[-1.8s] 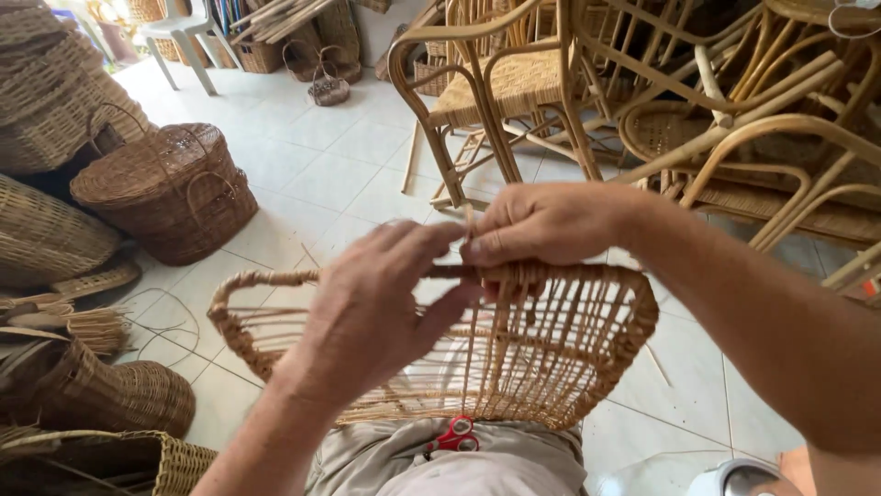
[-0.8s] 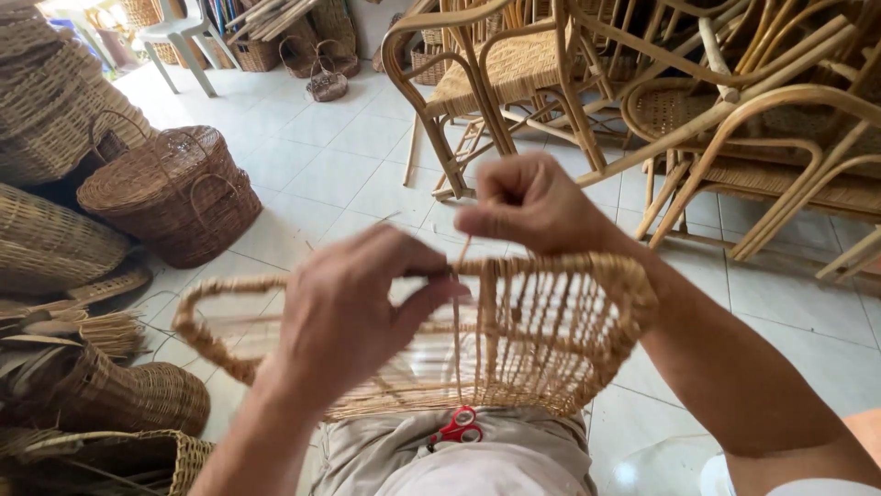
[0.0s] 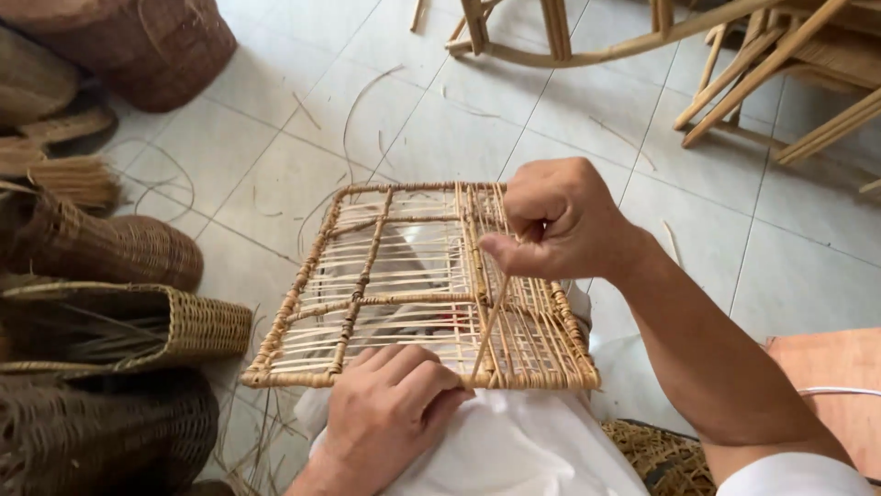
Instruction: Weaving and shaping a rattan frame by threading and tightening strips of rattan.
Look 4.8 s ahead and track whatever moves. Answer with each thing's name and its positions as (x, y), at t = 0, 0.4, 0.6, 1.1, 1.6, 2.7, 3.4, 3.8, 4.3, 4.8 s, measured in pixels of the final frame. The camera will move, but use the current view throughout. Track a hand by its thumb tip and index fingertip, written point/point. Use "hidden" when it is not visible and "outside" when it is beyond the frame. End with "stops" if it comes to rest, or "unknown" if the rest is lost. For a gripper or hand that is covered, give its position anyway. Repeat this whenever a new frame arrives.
rectangular woven rattan frame: (420, 282) (432, 282) (433, 285) (407, 287) (436, 280) (424, 292) (438, 295) (434, 308) (429, 309) (433, 299)
long thin rattan strip: (493, 317) (481, 286) (505, 331) (545, 205) (510, 285) (617, 262) (497, 148) (795, 301) (603, 471) (491, 129)
left hand: (464, 387)/(448, 387) (473, 400)/(468, 391) (474, 395)/(477, 377) (471, 313)/(458, 313) (495, 344)/(483, 335) (466, 407)/(440, 397) (471, 410)/(452, 322) (478, 396)/(468, 306) (479, 393)/(466, 329) (472, 334)/(477, 310)
right hand: (491, 244)/(552, 246) (448, 232)/(510, 232) (504, 238)/(500, 174) (545, 333)/(533, 298) (522, 291)/(496, 278) (738, 145)/(754, 153) outside (397, 83)/(357, 37) (455, 224)/(449, 232) (455, 195)/(450, 192)

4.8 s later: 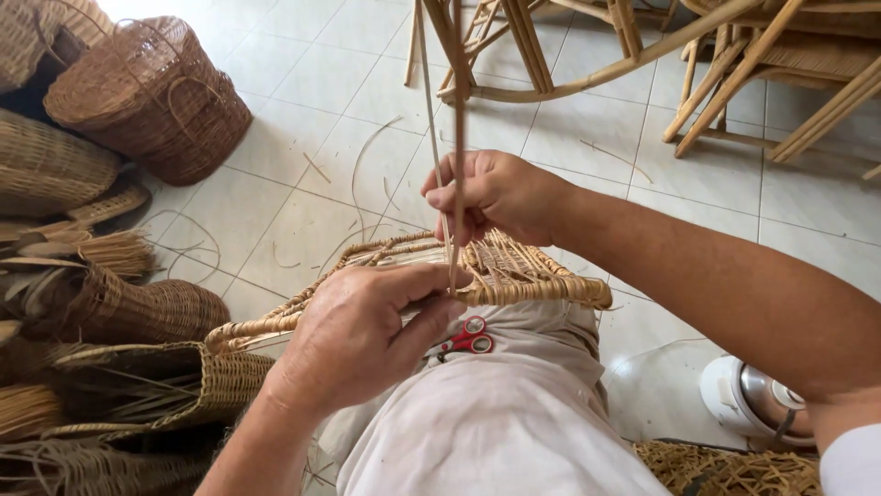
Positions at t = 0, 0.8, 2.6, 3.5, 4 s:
rectangular woven rattan frame: (420, 282) (425, 277) (418, 267) (431, 245) (445, 239)
long thin rattan strip: (457, 138) (452, 157) hidden hidden (534, 315)
left hand: (456, 308)/(460, 290) (462, 297)/(453, 308) (462, 263)/(437, 272) (475, 200)/(457, 198) (490, 201)/(471, 200)
right hand: (438, 200)/(433, 198) (449, 277)/(456, 283) unknown

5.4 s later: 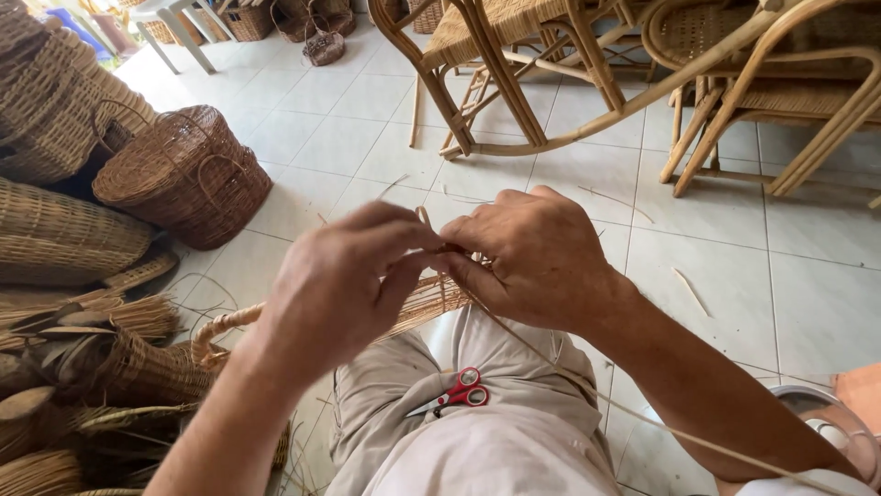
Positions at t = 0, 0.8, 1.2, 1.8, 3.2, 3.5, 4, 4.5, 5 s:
rectangular woven rattan frame: (413, 296) (421, 282) (419, 286) (422, 302) (421, 357) (420, 367) (422, 348) (422, 351) (409, 351)
long thin rattan strip: (592, 389) (442, 282) (525, 394) (548, 79) (473, 318) (461, 355) (466, 373) (497, 362) (477, 324)
left hand: (421, 256)/(432, 243) (428, 254)/(434, 247) (434, 260)/(440, 254) (463, 286)/(443, 281) (465, 363)/(460, 353) (477, 447)/(466, 424) (480, 453)/(463, 448) (477, 451)/(473, 436) (474, 407)/(461, 400)
right hand: (433, 255)/(451, 248) (501, 266)/(472, 247) (471, 323)/(453, 308) (433, 195)/(434, 205) (479, 328)/(463, 328) (485, 379)/(458, 376) (471, 372)/(466, 371) (502, 335)/(535, 312) (533, 403)/(512, 377)

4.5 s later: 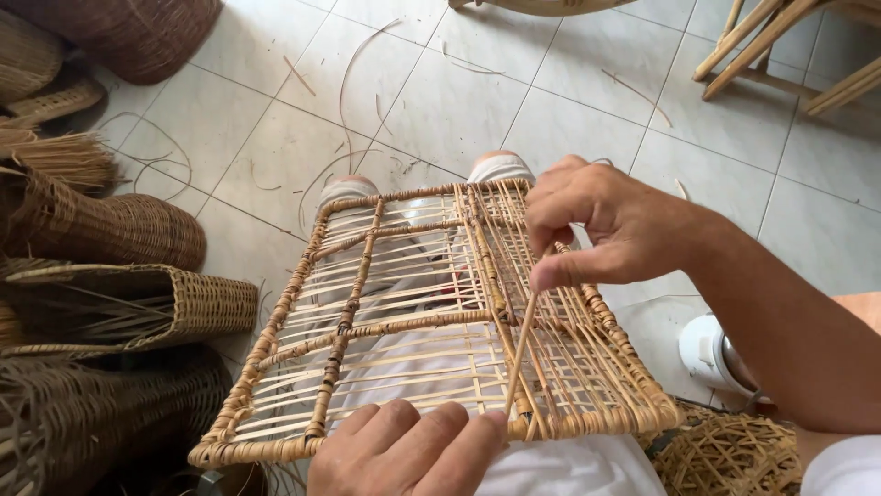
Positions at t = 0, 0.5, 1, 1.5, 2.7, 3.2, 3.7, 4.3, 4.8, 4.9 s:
rectangular woven rattan frame: (429, 306) (419, 316) (430, 322) (418, 299) (430, 224) (416, 281) (417, 322) (423, 324) (422, 317) (426, 317)
long thin rattan strip: (526, 331) (512, 288) (499, 331) (526, 265) (511, 178) (494, 258) (492, 291) (490, 325) (498, 371) (498, 365)
left hand: (492, 432)/(489, 417) (500, 393)/(484, 384) (502, 412)/(491, 404) (489, 282)/(504, 256) (469, 200)/(486, 177) (480, 298)/(461, 282) unknown
right hand: (537, 300)/(580, 272) (579, 401)/(554, 364) (511, 330)/(493, 321) (587, 309)/(563, 246) (535, 199)/(522, 170) (538, 268)/(546, 226) (577, 413)/(541, 381) (528, 370)/(494, 352) (511, 373)/(501, 362) (510, 338)/(491, 336)

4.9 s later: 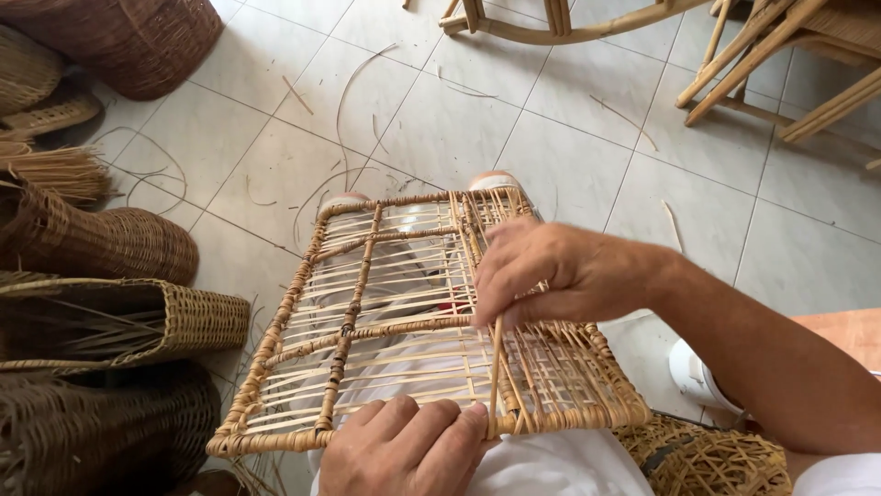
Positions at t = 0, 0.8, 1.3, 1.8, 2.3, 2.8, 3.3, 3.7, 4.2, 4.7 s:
rectangular woven rattan frame: (424, 311) (425, 307) (431, 309) (426, 317) (429, 312) (429, 295) (427, 277) (424, 282) (434, 273) (434, 264)
long thin rattan strip: (496, 358) (678, 257) (544, 173) (525, 166) (801, 231) (485, 284) (473, 254) (448, 264) (439, 247) (443, 234)
left hand: (489, 420)/(473, 411) (486, 426)/(469, 418) (491, 423)/(478, 411) (485, 419)/(475, 406) (488, 438)/(474, 425) (486, 422)/(470, 417) (476, 385)/(463, 375) (472, 406)/(454, 399) (482, 397)/(469, 389) (487, 391)/(471, 380)
right hand: (507, 332)/(489, 329) (861, 56)/(827, 48) (602, 61)/(543, 77) (543, 110)/(490, 130) (592, 11)/(577, 17) (516, 274)/(528, 203) (513, 272)/(496, 268) (491, 305)/(466, 300) (470, 324)/(472, 329) (471, 326)/(480, 330)

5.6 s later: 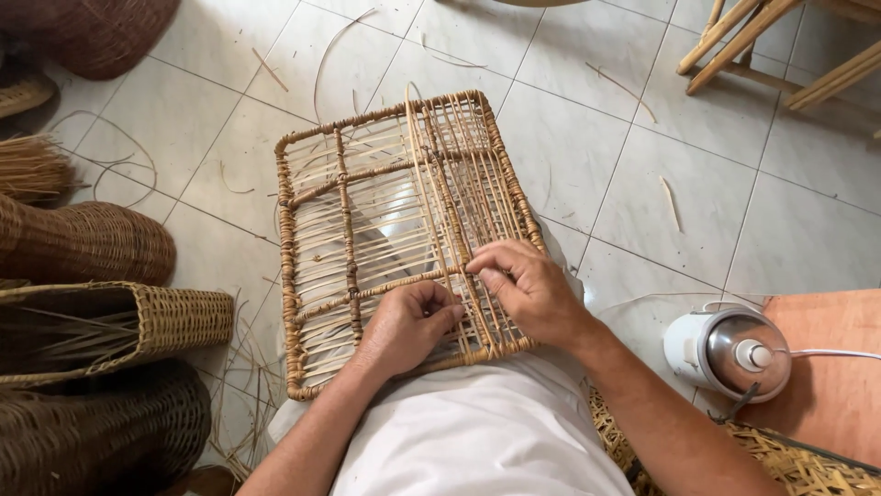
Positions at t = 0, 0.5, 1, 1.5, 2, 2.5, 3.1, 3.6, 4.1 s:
long thin rattan strip: (424, 207) (424, 203) (432, 195) (422, 177) (418, 166) (416, 167) (435, 192) (398, 185) (275, 120)
left hand: (461, 314)/(453, 318) (454, 301)/(450, 308) (457, 305)/(451, 309) (451, 305)/(444, 305) (446, 277)/(445, 260) (447, 273)/(445, 267) (455, 267)/(447, 261) (312, 103)/(321, 111) unknown
right hand: (485, 272)/(469, 274) (457, 329)/(467, 323) (468, 290)/(460, 273) (462, 264)/(438, 258) (467, 260)/(446, 257) (469, 253)/(448, 240) (461, 284)/(460, 266) (461, 290)/(455, 280) (466, 294)/(456, 283)

